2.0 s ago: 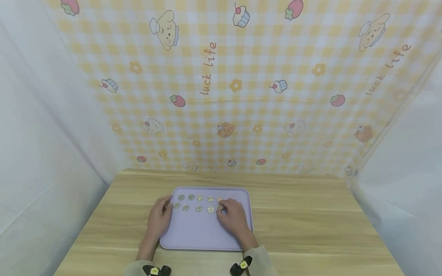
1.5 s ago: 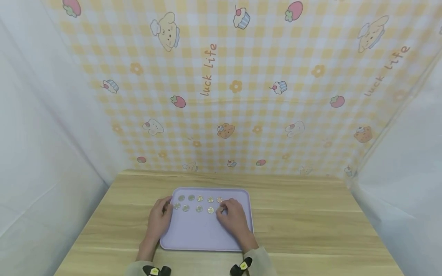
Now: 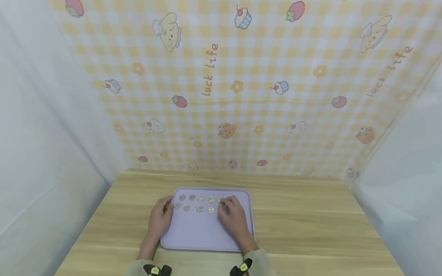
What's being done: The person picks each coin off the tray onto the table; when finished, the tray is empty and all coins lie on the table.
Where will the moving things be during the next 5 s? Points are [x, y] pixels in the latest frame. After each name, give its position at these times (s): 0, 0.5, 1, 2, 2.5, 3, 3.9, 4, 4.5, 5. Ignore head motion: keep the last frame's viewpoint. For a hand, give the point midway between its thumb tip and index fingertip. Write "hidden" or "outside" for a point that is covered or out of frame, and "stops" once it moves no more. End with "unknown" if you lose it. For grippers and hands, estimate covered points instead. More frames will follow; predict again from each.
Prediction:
gold coin: [221, 201] [223, 197] [237, 189] [261, 191] [258, 196] [260, 196] [260, 196] [260, 196] hidden hidden
right hand: [217, 205] [221, 200] [234, 194] [257, 194] [255, 197] [257, 197] [257, 197] [257, 197] [259, 194] [257, 192]

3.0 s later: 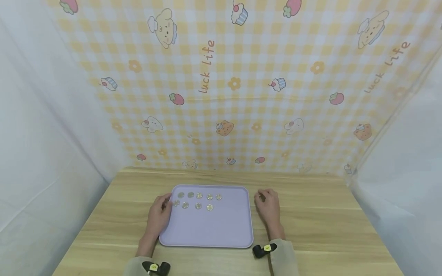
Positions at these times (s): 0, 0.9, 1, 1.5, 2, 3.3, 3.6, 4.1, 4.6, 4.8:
right hand: [255, 194] [255, 194] [255, 194] [257, 192] [255, 190] [228, 191] [218, 193] [216, 198] stops

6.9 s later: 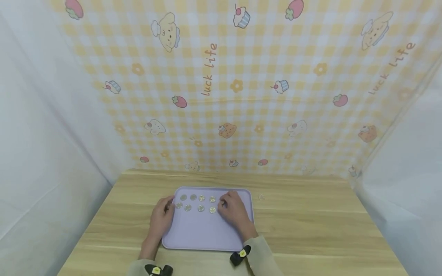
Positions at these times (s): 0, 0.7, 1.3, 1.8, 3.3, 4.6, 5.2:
gold coin: [222, 200] [222, 199] [220, 196] [221, 193] [257, 186] [270, 193] [270, 195]
right hand: [218, 204] [218, 203] [217, 199] [217, 196] [254, 187] [269, 195] [268, 197]

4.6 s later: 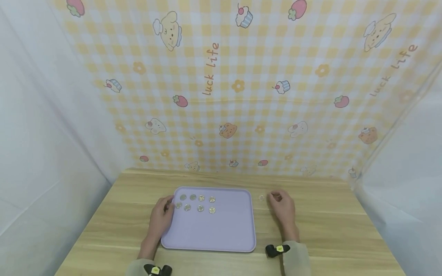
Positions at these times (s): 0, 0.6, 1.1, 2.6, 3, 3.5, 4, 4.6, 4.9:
right hand: [269, 195] [268, 198] [268, 198] [269, 195] [268, 193] [263, 192] [258, 191] [252, 190] [246, 191]

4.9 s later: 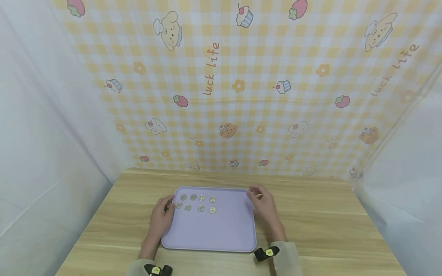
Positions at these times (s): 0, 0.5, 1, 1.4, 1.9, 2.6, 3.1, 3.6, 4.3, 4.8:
right hand: [246, 191] [238, 194] [229, 198] [220, 202] [208, 211] stops

